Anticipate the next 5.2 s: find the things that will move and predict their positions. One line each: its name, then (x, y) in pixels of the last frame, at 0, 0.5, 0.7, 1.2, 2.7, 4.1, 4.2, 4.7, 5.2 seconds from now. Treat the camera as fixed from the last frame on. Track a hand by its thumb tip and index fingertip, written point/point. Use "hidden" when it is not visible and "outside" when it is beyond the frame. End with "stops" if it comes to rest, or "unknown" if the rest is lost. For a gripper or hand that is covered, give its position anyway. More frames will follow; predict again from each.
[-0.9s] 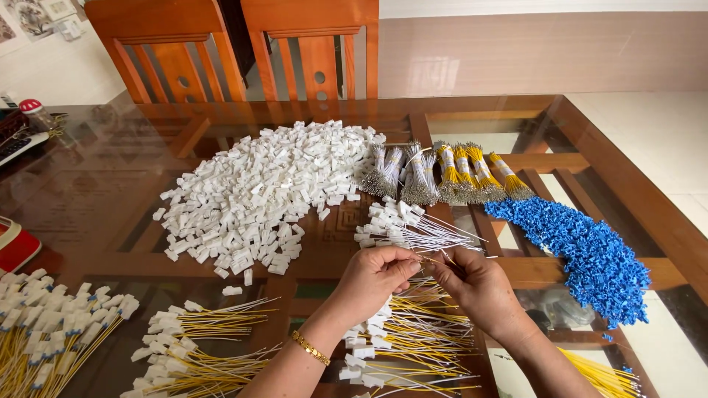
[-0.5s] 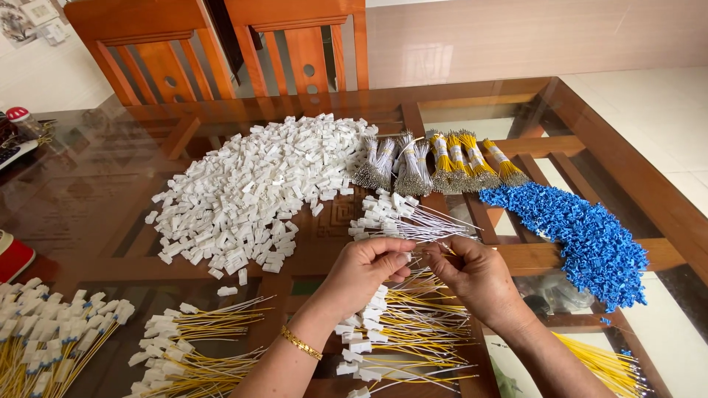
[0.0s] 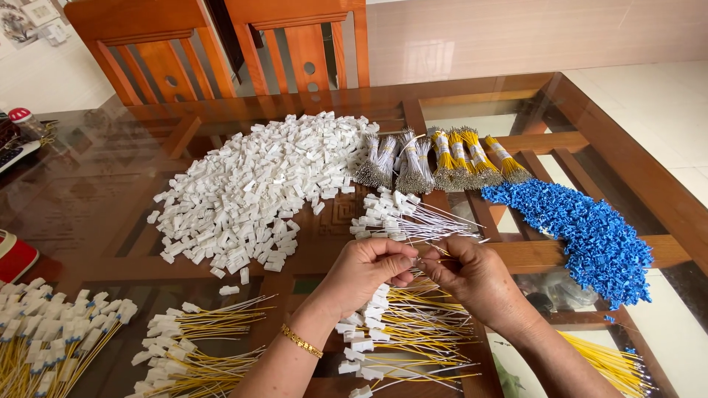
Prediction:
white connector with wire: (414, 263) (412, 262) (412, 264) (372, 263) hidden hidden hidden hidden hidden
white connector with wire: hidden hidden hidden hidden (405, 252) (377, 260) (376, 260) hidden hidden
small bunch of yellow wires: (438, 251) (433, 252) (431, 256) (505, 207) (443, 254) (488, 215) (478, 216) (476, 224) (452, 246)
left hand: (409, 264)/(415, 256) (408, 262)/(414, 257) (408, 265)/(415, 260) (390, 231)/(392, 230) (398, 256)/(410, 245) (378, 261)/(385, 246) (393, 220)/(401, 212) (412, 192)/(412, 192) (412, 250)/(419, 240)
right hand: (425, 271)/(429, 265) (425, 265)/(426, 264) (423, 270)/(422, 264) (492, 208)/(482, 206) (438, 260)/(439, 258) (473, 213)/(465, 219) (474, 220)/(476, 215) (464, 228)/(461, 229) (445, 248)/(447, 243)

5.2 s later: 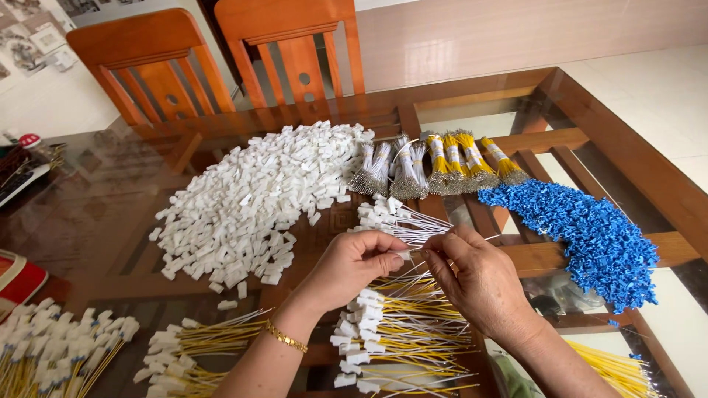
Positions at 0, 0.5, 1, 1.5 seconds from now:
small bunch of yellow wires: (438, 256) (429, 267) stops
left hand: (398, 263)/(406, 251) (391, 276)/(399, 263) (385, 264)/(392, 259) (383, 264)/(388, 260)
right hand: (432, 259)/(434, 253) (419, 270)/(425, 268) (424, 268)/(426, 266) (424, 272)/(429, 273)

